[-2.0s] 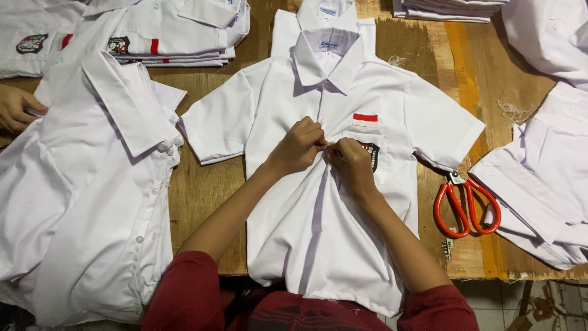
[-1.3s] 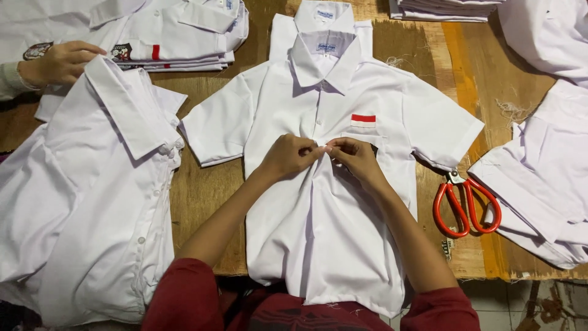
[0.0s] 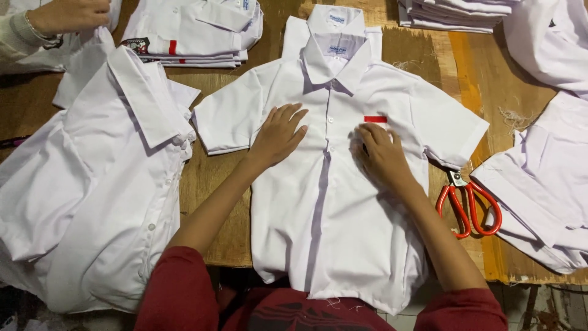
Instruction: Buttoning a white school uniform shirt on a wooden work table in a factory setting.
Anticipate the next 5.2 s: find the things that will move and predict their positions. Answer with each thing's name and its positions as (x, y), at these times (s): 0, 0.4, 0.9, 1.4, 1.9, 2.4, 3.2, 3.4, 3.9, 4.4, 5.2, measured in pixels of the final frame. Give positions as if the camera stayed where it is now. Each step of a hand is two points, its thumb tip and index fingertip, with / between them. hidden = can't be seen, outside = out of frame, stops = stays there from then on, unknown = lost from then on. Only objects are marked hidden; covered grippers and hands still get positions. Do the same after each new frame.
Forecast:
left hand: (306, 128)/(307, 112) (335, 100)/(321, 111) (328, 112)/(325, 112) (322, 125)/(336, 111) (325, 121)/(336, 108) (326, 120)/(336, 109) (326, 191)/(331, 190) (326, 191)/(331, 187) (330, 192)/(327, 186) stops
right hand: (356, 150)/(357, 131) (330, 200)/(334, 193) (330, 213)/(337, 220) (316, 230)/(316, 212) (327, 214)/(333, 212) (303, 257)/(308, 254) (332, 198)/(339, 194) (334, 198)/(344, 193) (334, 196)/(334, 193) (332, 201)/(339, 198) (336, 192)/(332, 192)

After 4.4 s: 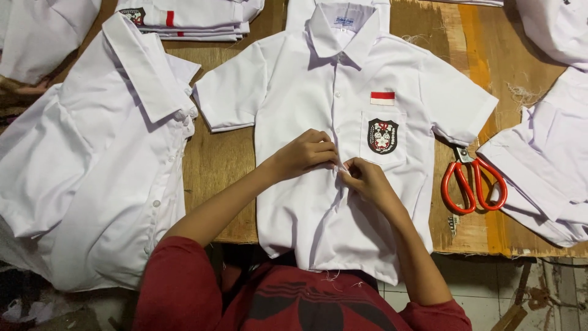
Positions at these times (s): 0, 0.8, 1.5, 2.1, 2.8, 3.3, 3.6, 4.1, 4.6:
right hand: (339, 178)/(345, 175) (343, 167)/(339, 168) (334, 172)/(339, 165) (339, 168)/(344, 166) (346, 169)/(348, 177) (339, 169)/(348, 175) (340, 169)/(347, 174) (345, 169)/(345, 174) (336, 162)/(337, 164)

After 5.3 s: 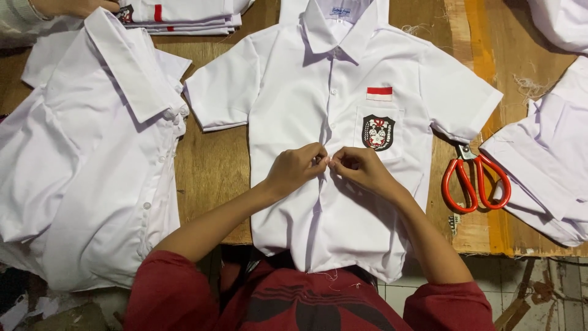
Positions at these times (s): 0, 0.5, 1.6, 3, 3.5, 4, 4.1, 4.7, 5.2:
left hand: (328, 159)/(319, 160) (330, 157)/(322, 161) (330, 157)/(325, 161) (323, 159)/(319, 158) (305, 137)/(310, 113) (288, 140)/(293, 115) (293, 137)/(298, 112) (345, 64)/(346, 50) (356, 23)/(344, 25)
right hand: (332, 167)/(332, 168) (332, 161)/(330, 163) (336, 160)/(338, 165) (332, 164)/(331, 170) (355, 159)/(349, 143) (386, 172)/(379, 149) (384, 172)/(376, 150) (318, 193)/(344, 191) (349, 196)/(343, 201)

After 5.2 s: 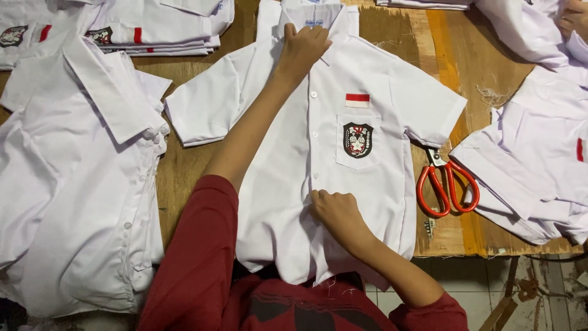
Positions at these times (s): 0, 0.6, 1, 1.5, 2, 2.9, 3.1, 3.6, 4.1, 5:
white short-sleeved uniform shirt with flag patch and crest: (319, 143) (319, 127) (318, 128) (314, 131) (318, 134) (326, 137) (326, 137) (324, 137) stops
left hand: (330, 40)/(318, 42) (336, 29)/(326, 12) (322, 132)/(325, 124) (294, 123)/(301, 109) (403, 149)/(410, 146) (374, 116)/(374, 109) (280, 91)/(279, 83) (252, 74)/(241, 86) (253, 71)/(242, 75) (312, 191)/(310, 176)
right hand: (331, 204)/(325, 209) (303, 195)/(312, 193) (368, 196)/(387, 203) (396, 215)/(403, 215) (397, 227)/(406, 229) (381, 227)/(387, 202) (327, 220)/(318, 198) (251, 287)/(247, 250) (232, 262)/(227, 263) (317, 208)/(327, 201)

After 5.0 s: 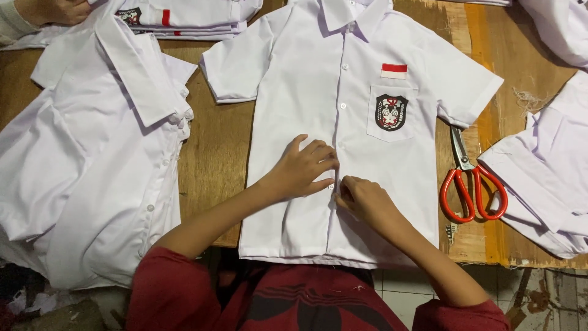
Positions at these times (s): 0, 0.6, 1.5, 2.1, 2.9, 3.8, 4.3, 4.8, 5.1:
left hand: (333, 182)/(332, 167) (337, 199)/(345, 188) (337, 190)/(335, 181) (330, 184)/(327, 182) (329, 184)/(327, 184) (330, 186)/(330, 182) (337, 188)/(337, 181) stops

